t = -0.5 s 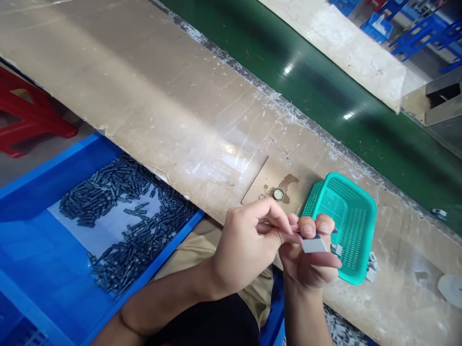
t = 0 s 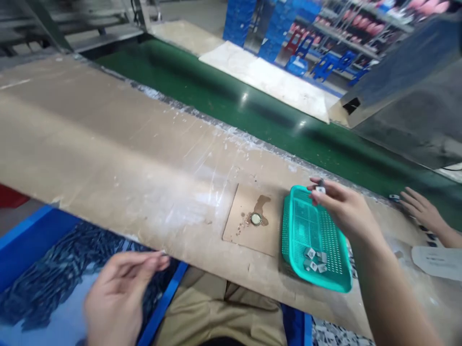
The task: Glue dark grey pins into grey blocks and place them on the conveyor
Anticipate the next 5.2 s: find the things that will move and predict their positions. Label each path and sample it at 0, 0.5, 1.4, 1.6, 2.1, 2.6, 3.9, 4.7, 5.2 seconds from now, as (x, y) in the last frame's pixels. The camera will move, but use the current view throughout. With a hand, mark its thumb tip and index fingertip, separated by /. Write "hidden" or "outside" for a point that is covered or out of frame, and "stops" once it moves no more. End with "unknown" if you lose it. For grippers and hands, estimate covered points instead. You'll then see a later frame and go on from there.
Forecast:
grey block: (320, 190) (352, 178) (352, 178) (352, 178) (352, 178) (352, 178) (352, 178) hidden hidden
dark grey pin: (320, 183) (349, 174) (349, 174) (349, 174) (349, 174) (349, 174) (349, 174) hidden hidden
grey block: hidden hidden (345, 254) (347, 250) (264, 221) (251, 226) (244, 273) (327, 234) (342, 162)
dark grey pin: hidden hidden hidden (134, 271) (167, 295) (175, 294) (237, 268) (321, 224) (339, 158)
right hand: (309, 192)/(310, 183) (326, 166)/(325, 159) (324, 258)/(327, 251) (327, 254)/(311, 235) (269, 221)/(265, 212) (262, 224)/(260, 218) (261, 267)/(262, 257) (324, 220)/(305, 207) (335, 163)/(326, 166)

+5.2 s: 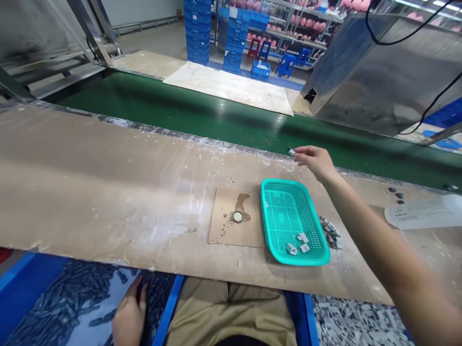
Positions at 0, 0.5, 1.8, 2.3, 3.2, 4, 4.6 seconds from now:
grey block: (292, 152) (303, 170) (303, 170) (303, 170) (303, 170) (303, 170) hidden
dark grey pin: (289, 149) (300, 167) (300, 167) (300, 167) (300, 167) (300, 167) hidden
grey block: hidden (304, 241) (227, 234) (218, 265) (278, 149) stops
dark grey pin: hidden hidden (207, 252) (232, 249) (286, 163) stops
grey block: hidden hidden hidden hidden (294, 252) (302, 239) (237, 216)
right hand: (293, 153)/(288, 157) (301, 235)/(308, 246) (242, 228)/(244, 215) (239, 263)/(251, 245) (281, 148)/(282, 146) (304, 241)/(293, 237) (240, 217)/(233, 214)

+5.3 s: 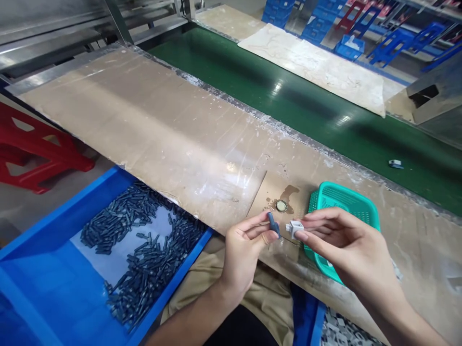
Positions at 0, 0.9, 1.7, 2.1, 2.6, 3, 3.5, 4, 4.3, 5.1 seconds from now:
green plastic basket: (344, 226) (344, 226) (344, 226) (344, 226) (344, 226) (344, 226) (344, 226) (344, 226) (344, 226) (373, 250)
grey block: (295, 228) (356, 149) (454, 197) stops
dark grey pin: (274, 224) (356, 144) (449, 193) stops
grey block: (341, 259) (341, 259) (329, 254) (341, 230) (301, 206) (296, 201) (291, 206) (304, 230) (297, 220) (364, 145)
dark grey pin: hidden hidden (162, 223) (171, 237) (245, 238) (253, 234) (265, 230) (293, 229) (290, 219) (361, 146)
left hand: (283, 232)/(269, 211) (148, 207)/(135, 196) (174, 228)/(171, 218) (185, 244)/(183, 233) (251, 243)/(250, 235) (248, 233)/(250, 230) (259, 228)/(258, 221) (289, 232)/(281, 223) (286, 221)/(284, 213) (339, 283)/(354, 292)
right hand: (296, 236)/(305, 222) (355, 147)/(361, 145) (334, 255)/(325, 252) (350, 230)/(342, 225) (300, 206)/(290, 205) (293, 207)/(292, 201) (288, 209)/(286, 203) (295, 238)/(295, 223) (288, 224)/(287, 215) (445, 325)/(429, 302)

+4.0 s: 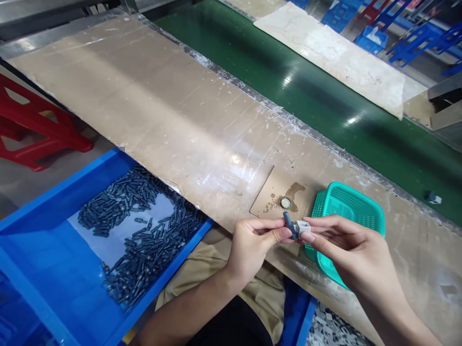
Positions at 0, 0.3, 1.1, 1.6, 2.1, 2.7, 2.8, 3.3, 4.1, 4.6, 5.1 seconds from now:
green plastic basket: (349, 229) (349, 229) (379, 255) outside outside outside outside outside outside outside outside
grey block: (303, 228) (297, 218) (373, 147) stops
dark grey pin: (290, 226) (288, 215) (370, 148) stops
small grey plastic scraps: hidden hidden (358, 218) (358, 218) (368, 305) outside outside (357, 233) hidden hidden hidden
left hand: (297, 231)/(288, 221) (294, 219)/(291, 210) (340, 284)/(353, 294) outside outside outside outside (403, 276)/(410, 263) outside outside outside
right hand: (302, 237)/(303, 222) (296, 222)/(294, 212) (443, 332)/(427, 309) outside outside outside outside outside outside outside outside

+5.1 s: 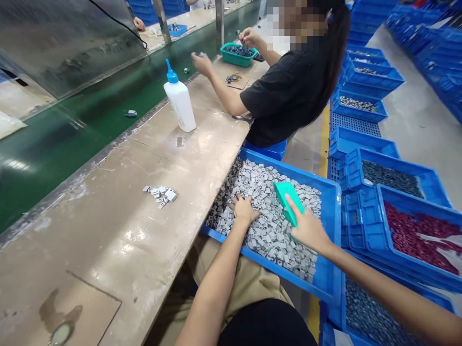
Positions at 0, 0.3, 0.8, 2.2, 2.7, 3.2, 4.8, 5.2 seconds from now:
green plastic basket: (289, 201) (287, 200) (295, 209) (283, 207) (283, 214) (275, 202) (272, 204) (275, 210)
bunch of grey blocks: hidden hidden hidden (276, 203) (279, 214) (268, 202) (264, 196) (279, 207)
left hand: (260, 214)/(250, 202) (271, 211)/(264, 201) (299, 223)/(292, 200) (274, 211)/(268, 198) (257, 192)/(250, 179) (247, 191)/(234, 180) (270, 196)/(253, 193) (290, 207)/(290, 198)
right hand: (300, 231)/(292, 202) (295, 223)/(289, 197) (299, 228)/(303, 201) (294, 225)/(291, 198) (299, 231)/(302, 205) (285, 217)/(284, 189) (279, 221)/(282, 191) (292, 229)/(287, 206)

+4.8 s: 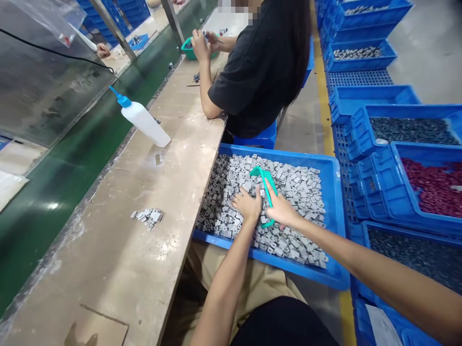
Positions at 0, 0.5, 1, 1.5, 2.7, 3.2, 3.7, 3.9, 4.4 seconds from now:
green plastic basket: (264, 196) (270, 201) (273, 201) (207, 223) (123, 279) stops
bunch of grey blocks: (254, 190) (270, 199) (271, 201) (190, 240) outside stops
dark grey pin: hidden hidden hidden hidden hidden outside (158, 343) (152, 320) (157, 328)
left hand: (259, 189)/(243, 189) (278, 198)/(278, 187) (254, 204)/(249, 192) (103, 333)/(123, 268) unknown
right hand: (270, 214)/(270, 182) (288, 218)/(281, 194) (294, 216)/(280, 190) (227, 223)/(211, 189) outside outside outside outside outside

